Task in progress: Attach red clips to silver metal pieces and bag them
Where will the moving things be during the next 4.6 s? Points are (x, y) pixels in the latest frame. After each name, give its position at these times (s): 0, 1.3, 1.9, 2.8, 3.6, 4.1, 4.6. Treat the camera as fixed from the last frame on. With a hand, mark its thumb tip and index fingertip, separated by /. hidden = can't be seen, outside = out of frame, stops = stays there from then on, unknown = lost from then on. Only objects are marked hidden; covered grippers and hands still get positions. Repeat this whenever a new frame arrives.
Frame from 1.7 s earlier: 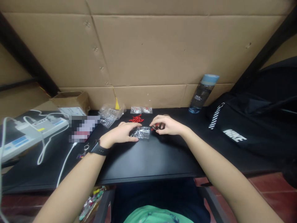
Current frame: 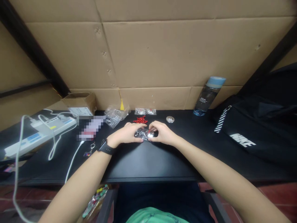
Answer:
small clear plastic bag: (142, 134) (143, 134) (142, 134) (140, 131) (160, 131) (155, 130) (155, 133)
silver disc with red clip: (151, 134) (145, 133) (142, 133) (138, 131) (156, 131) (152, 129) (155, 136)
left hand: (143, 141)/(148, 126) (142, 141)/(147, 127) (142, 140)/(147, 127) (133, 136)/(137, 128) (150, 137)/(159, 131) (147, 134)/(152, 124) (151, 130)/(152, 125)
right hand: (149, 140)/(149, 131) (149, 136)/(150, 134) (152, 137)/(141, 134) (152, 138)/(142, 134) (165, 122)/(159, 119) (163, 127)/(161, 127) (157, 121)/(156, 122)

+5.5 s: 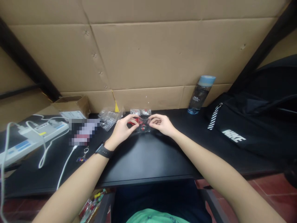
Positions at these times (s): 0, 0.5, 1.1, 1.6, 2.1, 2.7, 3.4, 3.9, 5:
small clear plastic bag: (143, 125) (146, 127) (145, 131) (146, 133) (147, 130) (144, 131) (145, 133) stops
silver disc with red clip: (143, 127) (146, 128) (145, 130) (146, 131) (146, 131) (144, 131) (145, 133) stops
left hand: (138, 125)/(139, 117) (139, 127)/(141, 122) (140, 131)/(143, 131) (143, 139)/(144, 134) (143, 131)/(143, 131) (138, 128)/(138, 121) (142, 130)/(143, 132) (141, 132)/(141, 133) (141, 128)/(141, 128)
right hand: (150, 125)/(149, 119) (154, 127)/(151, 125) (154, 130)/(150, 131) (152, 137)/(150, 134) (151, 132)/(153, 136) (149, 131)/(152, 130) (152, 131)/(144, 129) (156, 135)/(149, 130) (146, 140)/(145, 136)

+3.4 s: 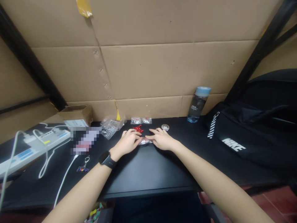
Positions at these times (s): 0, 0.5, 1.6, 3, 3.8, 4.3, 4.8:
small clear plastic bag: (145, 141) (146, 142) (145, 143) (150, 145) (152, 143) (151, 138) (152, 128)
silver disc with red clip: (145, 141) (146, 142) (145, 143) (150, 145) (152, 143) (152, 136) (152, 129)
left hand: (142, 139)/(144, 141) (142, 140)/(142, 142) (142, 136)/(142, 136) (133, 133)/(137, 128) (136, 139)/(141, 132) (136, 140)/(141, 133) (137, 141)/(141, 134)
right hand: (153, 140)/(145, 137) (157, 143)/(150, 138) (146, 148)/(145, 144) (156, 142)/(148, 142) (155, 149)/(146, 139) (156, 142)/(149, 140) (155, 129)/(151, 128)

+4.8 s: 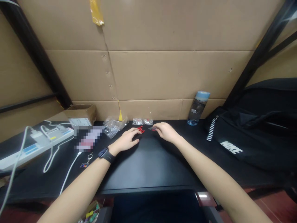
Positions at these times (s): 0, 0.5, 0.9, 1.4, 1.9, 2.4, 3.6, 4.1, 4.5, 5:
small clear plastic bag: (154, 129) (159, 121) stops
silver disc with red clip: (154, 129) (159, 121) stops
silver metal disc: (166, 129) (166, 129) (166, 129) (165, 128) (166, 129) (166, 128) (154, 139) stops
small red clip: hidden hidden hidden hidden hidden hidden (131, 132) (133, 137) (137, 138) (143, 140)
left hand: (138, 140)/(142, 134) (138, 140)/(143, 134) (138, 141)/(142, 134) (138, 140)/(142, 135) (138, 140)/(142, 135) (138, 140)/(141, 134) (132, 136)/(130, 131) (132, 132)/(132, 134) (139, 135)/(142, 130) (144, 142)/(145, 141)
right hand: (156, 129)/(153, 128) (159, 120)/(161, 117) (164, 120)/(163, 118) (166, 131)/(164, 126) (166, 131)/(165, 128) (166, 129)/(166, 125) (155, 142)/(153, 138) (155, 142)/(153, 138) (159, 144)/(153, 137) (157, 143)/(152, 136)

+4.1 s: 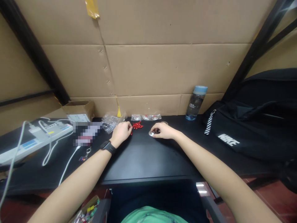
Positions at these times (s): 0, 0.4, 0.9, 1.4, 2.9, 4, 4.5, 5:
silver metal disc: (152, 133) (154, 134) (153, 131) (153, 132) (150, 130) (146, 129) stops
small red clip: (131, 133) (136, 133) (142, 134) (141, 136) (143, 131) stops
left hand: (130, 128)/(131, 129) (137, 130)/(141, 125) (142, 136)/(143, 135) (143, 138)/(139, 137) (143, 132)/(142, 132) (142, 129)/(143, 128) stops
right hand: (154, 136)/(151, 133) (157, 138)/(151, 132) (156, 137)/(150, 130) (155, 136)/(151, 130) (151, 135)/(148, 127) (147, 134)/(146, 125) stops

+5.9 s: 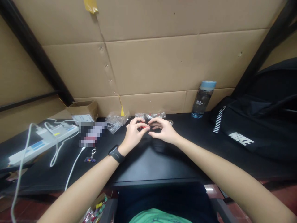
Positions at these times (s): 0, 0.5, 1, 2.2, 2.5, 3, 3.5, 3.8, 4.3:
silver metal disc: (150, 127) (150, 128) (150, 128) (149, 129) (146, 128) (153, 135) (158, 135) (158, 131) (157, 132)
small red clip: (148, 127) (147, 128) (146, 128) (146, 130) (149, 128) (154, 132) (159, 132) (158, 129) (159, 129)
left hand: (147, 128)/(148, 128) (148, 129)/(148, 129) (148, 133)/(146, 122) (150, 136)/(148, 127) (149, 135)/(146, 126) (150, 140)/(154, 133) (155, 145)/(161, 135) (156, 143)/(160, 133) (138, 135)/(139, 129)
right hand: (150, 134)/(148, 124) (149, 134)/(148, 125) (152, 134)/(147, 123) (151, 130)/(150, 131) (154, 127)/(153, 128) (156, 131)/(156, 132) (165, 121)/(163, 121) (171, 124)/(169, 118) (169, 126)/(167, 119)

